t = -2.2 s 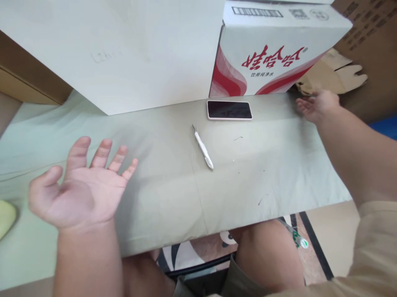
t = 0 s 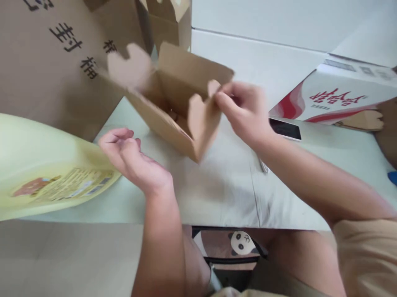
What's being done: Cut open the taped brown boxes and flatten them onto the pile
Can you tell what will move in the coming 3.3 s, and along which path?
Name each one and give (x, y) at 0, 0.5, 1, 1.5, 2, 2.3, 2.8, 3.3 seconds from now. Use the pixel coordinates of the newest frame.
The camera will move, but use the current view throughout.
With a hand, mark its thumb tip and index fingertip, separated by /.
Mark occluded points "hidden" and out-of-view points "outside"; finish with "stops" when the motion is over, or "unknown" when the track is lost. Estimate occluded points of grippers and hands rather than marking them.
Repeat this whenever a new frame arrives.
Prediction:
small taped brown box with torn seam: (174, 103) (263, 156) (269, 158) (259, 161) (246, 138) (266, 128) (271, 149) (262, 159)
left hand: (137, 144)/(123, 140) (198, 133)/(215, 135) (228, 144)/(211, 110) (214, 139)/(226, 129) (189, 136)/(194, 121) (203, 129)/(200, 136) (232, 160)/(219, 178) (233, 150)/(216, 122)
right hand: (213, 93)/(218, 107) (280, 172)/(305, 147) (296, 187)/(281, 170) (297, 189)/(279, 169) (287, 165)/(262, 152) (301, 191)/(284, 148) (300, 190)/(286, 165) (278, 199)/(263, 181)

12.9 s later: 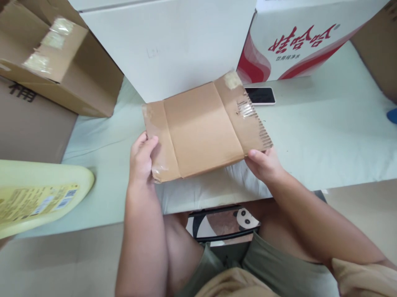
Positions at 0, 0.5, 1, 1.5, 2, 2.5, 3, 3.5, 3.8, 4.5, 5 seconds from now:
left hand: (158, 134)/(158, 135) (168, 136)/(160, 135) (169, 139)/(160, 136) (148, 147)/(148, 145) (234, 177)/(238, 175) (231, 175)/(237, 178) (231, 174)/(234, 176) (230, 174)/(231, 181) (224, 171)/(221, 181) (220, 171)/(217, 178) (217, 171)/(210, 177)
right hand: (245, 151)/(242, 124) (242, 153)/(259, 132) (257, 144)/(255, 147) (247, 160)/(242, 146) (240, 184)/(226, 174) (238, 184)/(226, 175) (238, 183)/(226, 177) (237, 183)/(224, 177) (239, 182)/(226, 175) (243, 178)/(229, 175) (281, 133)/(276, 132)

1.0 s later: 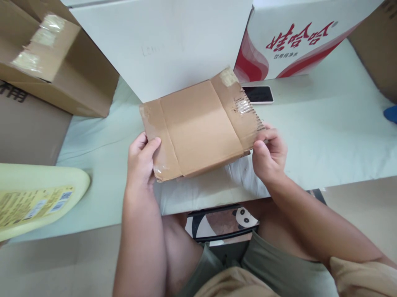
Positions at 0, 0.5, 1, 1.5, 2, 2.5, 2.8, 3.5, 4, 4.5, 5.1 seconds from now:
small taped brown box with torn seam: (198, 128) (205, 135) stops
left hand: (165, 139)/(157, 136) (143, 148)/(143, 146) (232, 178)/(235, 176) (229, 176)/(234, 180) (228, 175)/(231, 177) (227, 175)/(229, 182) (221, 172)/(218, 182) (217, 172)/(214, 180) (214, 173)/(206, 179) (210, 174)/(205, 179) (222, 179)/(214, 185)
right hand: (255, 144)/(253, 147) (244, 160)/(239, 146) (238, 184)/(223, 175) (235, 184)/(223, 176) (236, 184)/(223, 177) (234, 183)/(222, 178) (237, 182)/(223, 176) (241, 178)/(226, 176) (279, 133)/(273, 131) (268, 133)/(269, 131) (267, 133)/(268, 132)

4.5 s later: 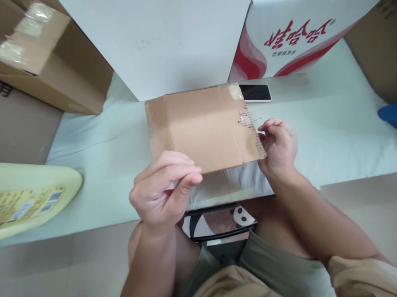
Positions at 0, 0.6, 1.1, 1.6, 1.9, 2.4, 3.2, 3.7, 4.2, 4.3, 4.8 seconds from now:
left hand: (207, 172)/(202, 177) (219, 178)/(211, 184) (222, 181)/(229, 188) (254, 233)/(249, 241) (249, 224)/(252, 235) (237, 201)/(239, 210) (82, 147)/(118, 148) (78, 142)/(118, 146) (77, 144)/(117, 148) (77, 146)/(117, 148) (98, 145)/(113, 147)
right hand: (267, 131)/(267, 129) (265, 131)/(266, 130) (265, 132)/(267, 131) (263, 132)/(265, 131) (264, 132)/(264, 131) (263, 131)/(265, 132) (239, 108)/(236, 90) (240, 106)/(232, 89) (239, 107)/(234, 88) stops

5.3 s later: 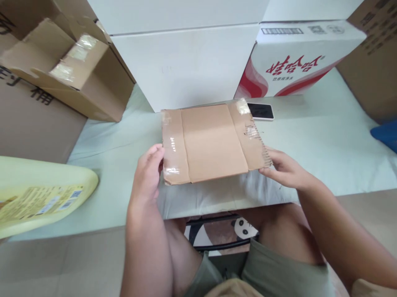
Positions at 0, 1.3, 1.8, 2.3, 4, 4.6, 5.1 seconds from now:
small taped brown box with torn seam: (211, 142) (208, 157) (202, 160) (219, 180) hidden (352, 82) hidden
right hand: (256, 170)/(247, 166) (268, 147)/(251, 144) (254, 158)/(236, 157) (268, 147)/(249, 145) unknown

